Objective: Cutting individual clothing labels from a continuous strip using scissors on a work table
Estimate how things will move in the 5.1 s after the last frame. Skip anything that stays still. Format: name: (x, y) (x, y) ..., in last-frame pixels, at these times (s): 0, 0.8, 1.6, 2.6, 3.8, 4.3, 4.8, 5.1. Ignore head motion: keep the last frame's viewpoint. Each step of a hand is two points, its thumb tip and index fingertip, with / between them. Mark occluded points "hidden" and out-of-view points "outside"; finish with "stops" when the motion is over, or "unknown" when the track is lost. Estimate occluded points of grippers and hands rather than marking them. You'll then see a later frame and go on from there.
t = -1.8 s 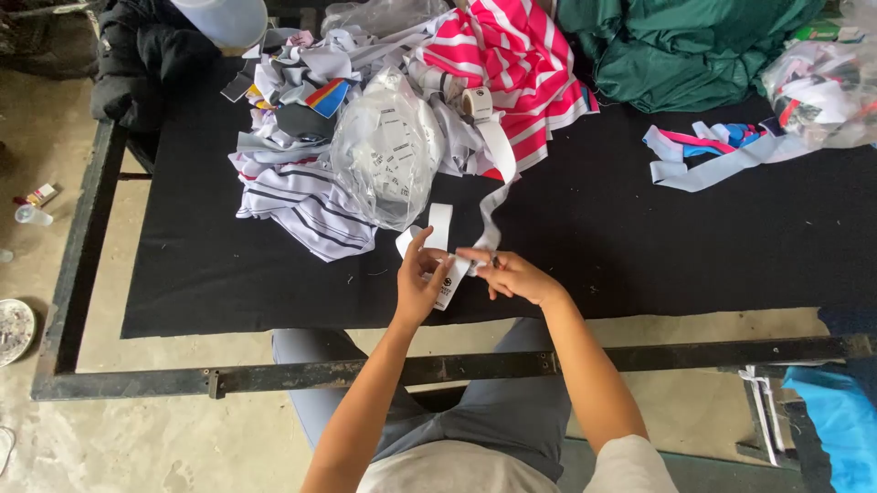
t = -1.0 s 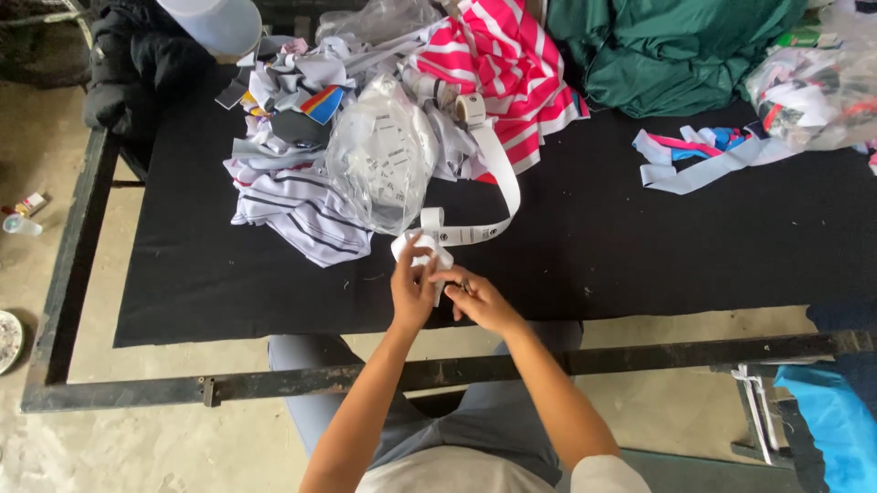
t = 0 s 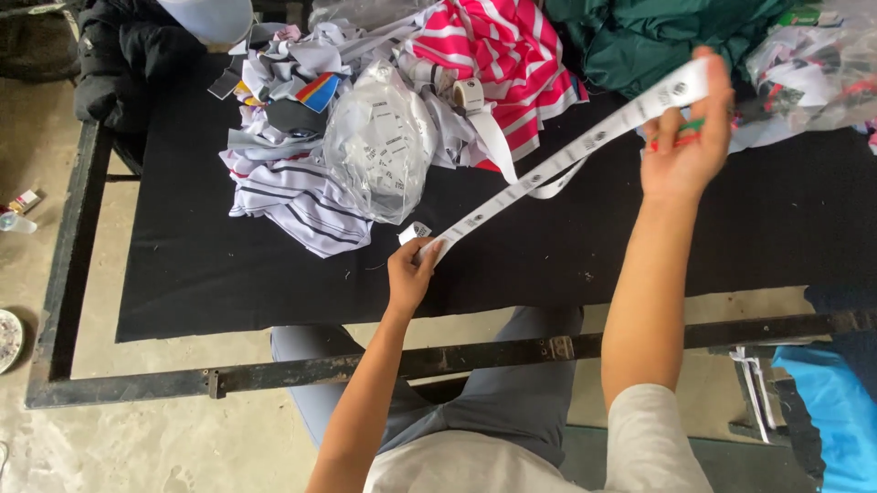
long white printed label strip: (555, 164) (502, 223) (503, 152) (501, 208) (423, 249) (420, 247) (420, 253) (423, 237)
small red-handled snip scissors: (681, 131) hidden (586, 160) (469, 265) (480, 254) stops
left hand: (439, 245)/(440, 246) (412, 240)/(410, 228) (421, 243)/(422, 239) (439, 245)/(433, 246) outside unknown
right hand: (729, 94)/(713, 57) (443, 264)/(425, 245) (552, 149)/(547, 119) (447, 266)/(456, 277) (458, 245)/(465, 261) (456, 245)/(464, 260) (460, 245)/(464, 248) (482, 230)/(491, 212)

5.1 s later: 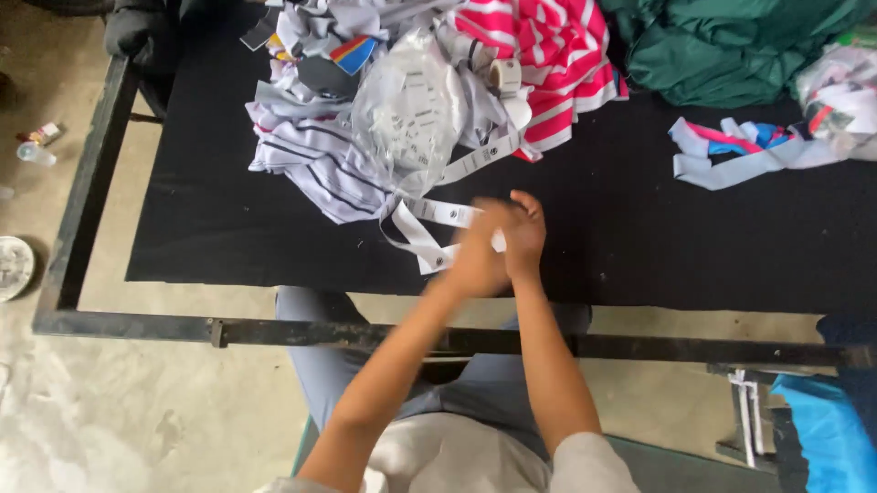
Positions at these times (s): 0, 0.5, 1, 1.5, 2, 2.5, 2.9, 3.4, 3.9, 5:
long white printed label strip: (438, 216) (431, 220) (446, 213) (443, 212) (449, 220) (452, 226) (447, 225) (455, 208) (448, 204) (417, 220)
small red-handled snip scissors: (500, 236) (504, 226) (564, 229) (458, 259) (488, 242) (492, 245) (490, 245) (554, 232) (561, 233) (529, 232)
left hand: (526, 261)/(529, 251) (471, 241)/(476, 224) (408, 208)/(404, 201) (429, 215)/(423, 205) (442, 232)/(435, 222) (458, 237)/(456, 208) (457, 230)/(452, 227) (444, 217)/(441, 218) (412, 203)/(411, 202) (472, 236)/(459, 242)
right hand: (500, 216)/(511, 199) (474, 226)/(479, 207) (547, 205)/(565, 195) (448, 252)/(455, 205) (472, 235)/(488, 196) (476, 236)/(482, 205) (479, 234)/(486, 201) (528, 218)/(538, 192) (528, 218)/(541, 205) (491, 227)/(497, 224)

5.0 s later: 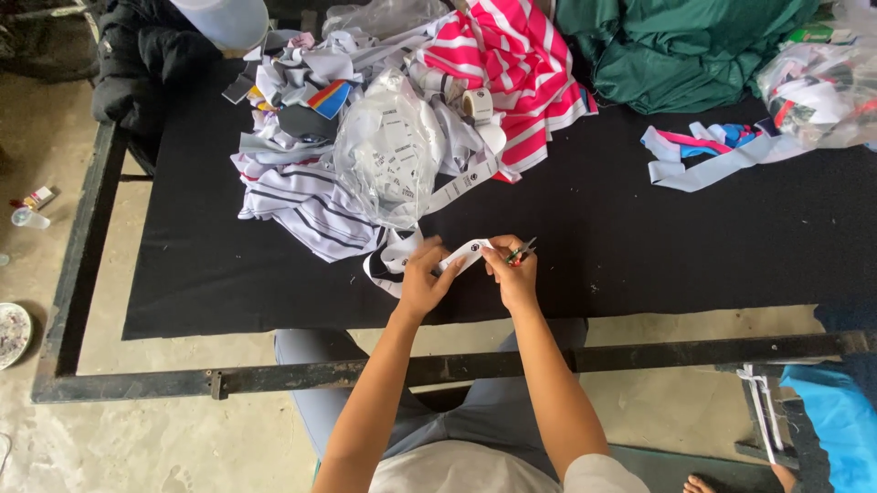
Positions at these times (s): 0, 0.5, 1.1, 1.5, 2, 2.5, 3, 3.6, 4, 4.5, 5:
long white printed label strip: (408, 249) (418, 251) (431, 254) (433, 257) (406, 258) stops
small red-handled snip scissors: (519, 252) (540, 249) (558, 251) (560, 251) (524, 256) (532, 247) (505, 234) (472, 248) (471, 258) stops
left hand: (463, 261)/(451, 268) (457, 258)/(448, 260) (441, 250)/(435, 253) (415, 235)/(409, 232) (477, 269)/(470, 259) (476, 284)/(478, 268) (454, 260)/(452, 244) (438, 251)/(429, 228) (449, 261)/(444, 234) (456, 267)/(457, 238) (455, 266)/(455, 238)
right hand: (481, 250)/(487, 247) (503, 238)/(510, 235) (521, 235)/(529, 231) (526, 235)/(533, 231) (486, 249)/(490, 245) (498, 238)/(502, 234) (491, 247)/(500, 231) (473, 250)/(474, 253) (470, 256)/(478, 270) stops

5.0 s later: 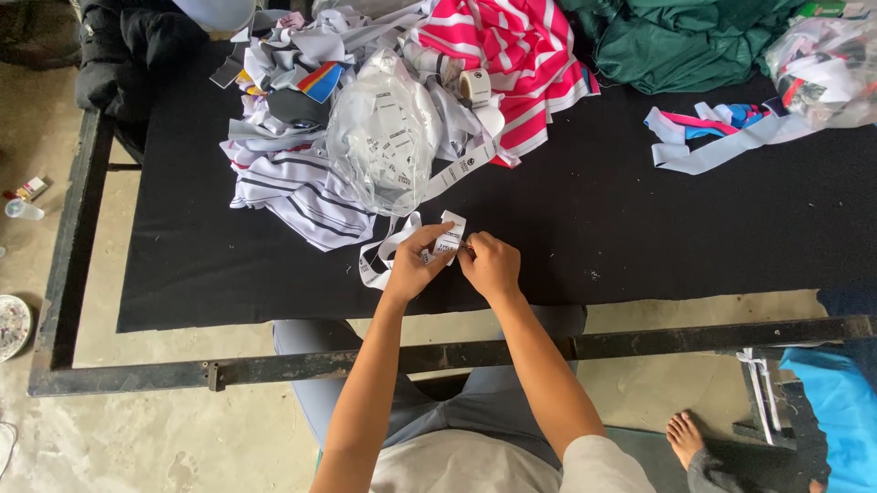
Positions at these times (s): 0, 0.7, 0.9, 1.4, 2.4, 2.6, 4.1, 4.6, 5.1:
small red-handled snip scissors: (466, 245) (466, 245) (466, 246) (465, 245) (465, 247) (465, 246) (501, 228) (497, 227) (402, 119)
single white clothing label: hidden hidden hidden hidden hidden hidden (474, 234) (467, 227) (394, 166)
left hand: (453, 254)/(453, 225) (454, 254)/(453, 226) (454, 254)/(454, 225) (454, 255)/(454, 226) (455, 255)/(455, 225) (455, 256)/(456, 227) (457, 264)/(463, 244) (451, 257)/(452, 234) (453, 253)/(448, 229)
right hand: (465, 249)/(471, 255) (465, 250)/(471, 254) (465, 251)/(472, 254) (464, 249)/(473, 256) (464, 248)/(472, 255) (465, 251)/(471, 255) (478, 238)/(467, 215) (474, 218)/(476, 204) (401, 131)/(392, 100)

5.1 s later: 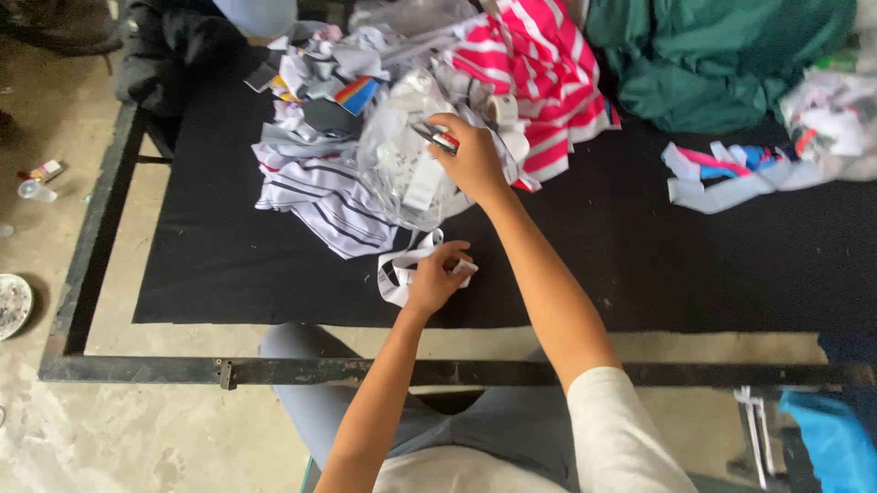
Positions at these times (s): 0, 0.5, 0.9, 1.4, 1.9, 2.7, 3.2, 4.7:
long white printed label strip: (407, 263) (411, 257) (415, 255) (416, 259) (486, 239) (485, 265) (518, 244) (494, 293)
small red-handled snip scissors: (436, 137) (498, 264) (492, 264) (493, 266) (643, 210) (556, 236) (540, 239) (496, 279)
left hand: (471, 269)/(469, 245) (472, 265)/(471, 244) (473, 255)/(473, 241) (477, 260)/(474, 251) (461, 252)/(455, 250) (445, 246)/(445, 238) (454, 253)/(455, 242) (472, 271)/(478, 252)
right hand: (434, 148)/(429, 117) (490, 247)/(494, 239) (480, 261)/(482, 240) (482, 264)/(484, 259) (611, 199)/(622, 197) (536, 230)/(545, 218) (527, 238)/(524, 227) (475, 287)/(474, 269)

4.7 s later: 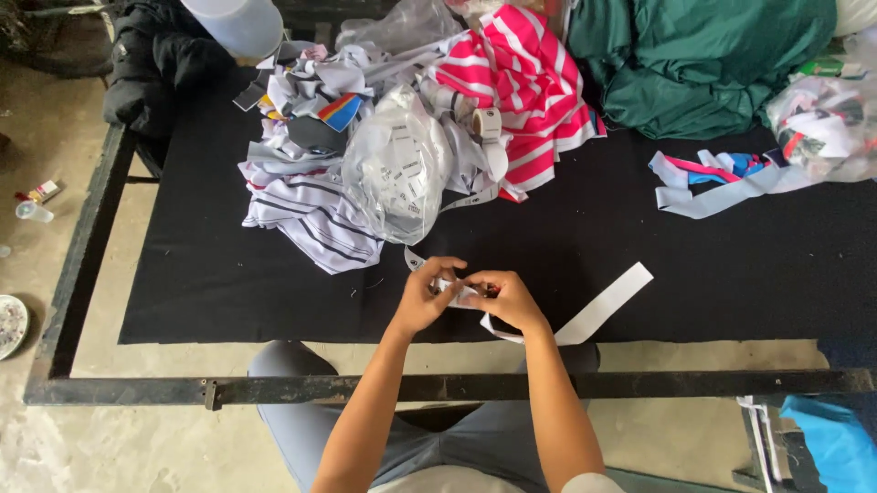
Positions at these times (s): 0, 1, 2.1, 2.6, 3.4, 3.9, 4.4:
long white printed label strip: (480, 304) (438, 280) (448, 269) (493, 203) (431, 261) stops
small red-handled snip scissors: (482, 289) (462, 291) (465, 287) (631, 162) (476, 279) (464, 290) (473, 284)
left hand: (456, 282)/(461, 263) (426, 256)/(426, 247) (446, 261)/(444, 241) (428, 251)/(425, 245) (448, 263)/(451, 255) (441, 256)/(442, 264) (444, 254)/(443, 260)
right hand: (462, 298)/(460, 280) (461, 278)/(453, 274) (447, 283)/(450, 247) (581, 153)/(595, 105) (455, 269)/(451, 256) (446, 283)/(440, 281) (456, 274)/(452, 276)

